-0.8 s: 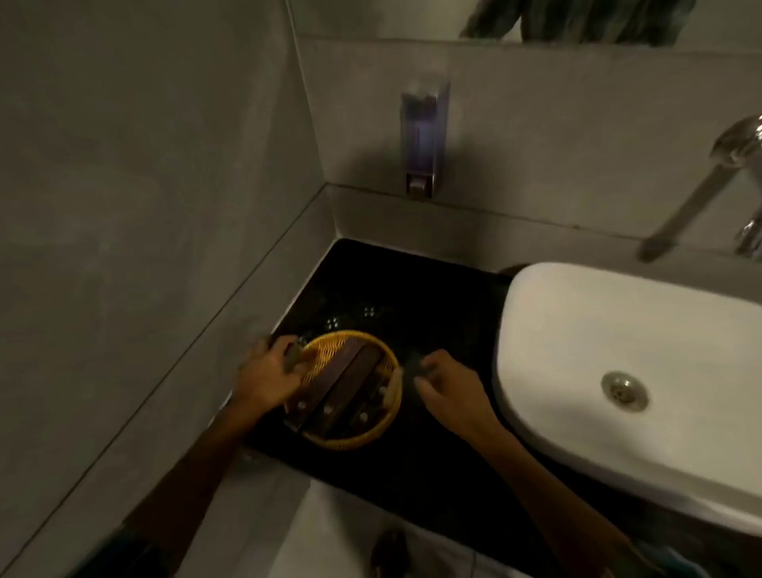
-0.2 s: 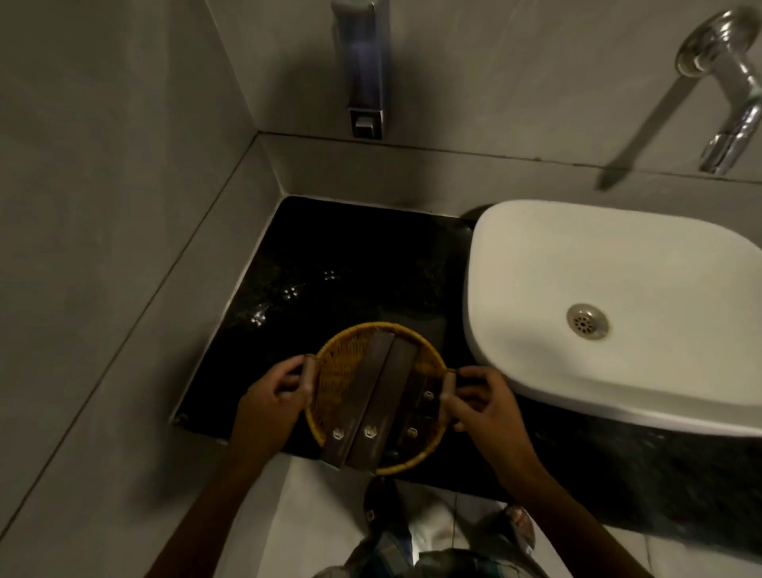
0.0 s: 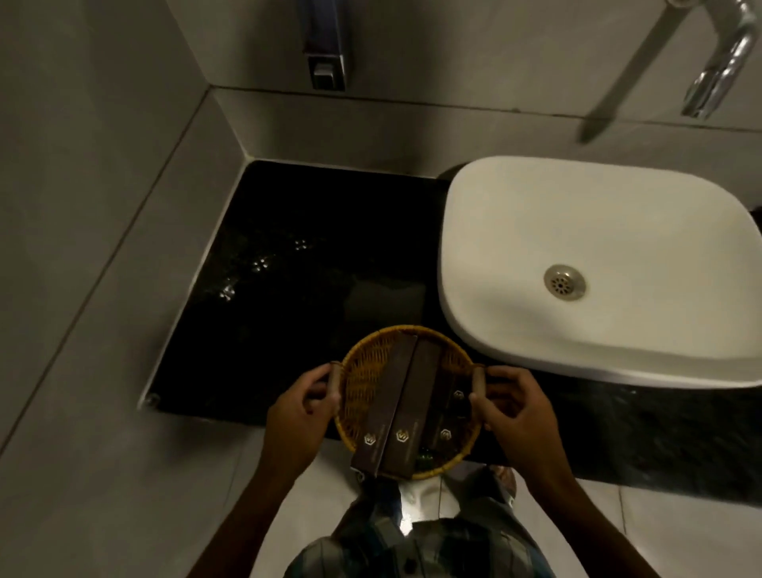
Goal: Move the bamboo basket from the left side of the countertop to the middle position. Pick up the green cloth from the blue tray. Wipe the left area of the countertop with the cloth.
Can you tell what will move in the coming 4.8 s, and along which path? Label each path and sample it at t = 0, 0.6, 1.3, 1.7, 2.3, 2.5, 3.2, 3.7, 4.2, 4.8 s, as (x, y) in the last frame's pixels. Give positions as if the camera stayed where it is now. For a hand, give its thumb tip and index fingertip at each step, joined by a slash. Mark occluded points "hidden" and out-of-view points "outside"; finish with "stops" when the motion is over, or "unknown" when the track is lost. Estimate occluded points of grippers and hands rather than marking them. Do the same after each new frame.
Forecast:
round bamboo basket with brown boxes: (407, 402) (436, 408) stops
folded green cloth: hidden outside outside outside (512, 363) (276, 375) (332, 248) (182, 319) (225, 279) (198, 342)
left hand: (336, 394)/(330, 365) (551, 340)/(551, 309) outside outside (449, 323)/(447, 320) (265, 339)/(257, 330) (220, 375)/(201, 354) (206, 381)/(183, 360) (182, 426)/(159, 402) (183, 429)/(161, 403)
right hand: (474, 398)/(487, 374) (692, 419)/(695, 413) outside outside (493, 361)/(492, 337) (311, 360)/(312, 310) (334, 257)/(349, 228) (213, 360)/(202, 328) (239, 294)/(242, 262) (218, 358)/(221, 322)

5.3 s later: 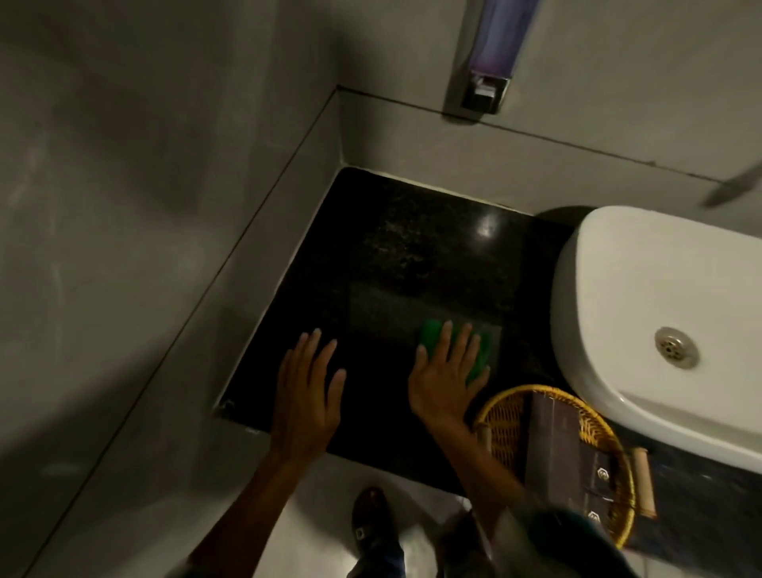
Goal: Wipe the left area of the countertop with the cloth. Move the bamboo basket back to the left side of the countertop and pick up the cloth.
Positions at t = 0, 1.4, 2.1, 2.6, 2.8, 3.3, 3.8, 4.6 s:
round bamboo basket with brown boxes: (555, 471) (555, 471) (555, 471) (522, 461) (455, 402) (466, 344) stops
folded green cloth: (454, 350) (402, 229) (538, 255) (538, 255) (538, 255) (538, 255) (568, 237) outside
left hand: (341, 365)/(334, 339) (357, 321)/(346, 296) (389, 357)/(375, 321) (464, 411)/(447, 388) (400, 363)/(382, 326) (328, 318)/(316, 282) (396, 403)/(391, 362) outside
right hand: (425, 345)/(452, 322) (401, 259)/(404, 233) (615, 467)/(619, 481) (598, 463)/(604, 442) (528, 399)/(532, 383) (455, 241)/(462, 239) (515, 256)/(519, 232) outside

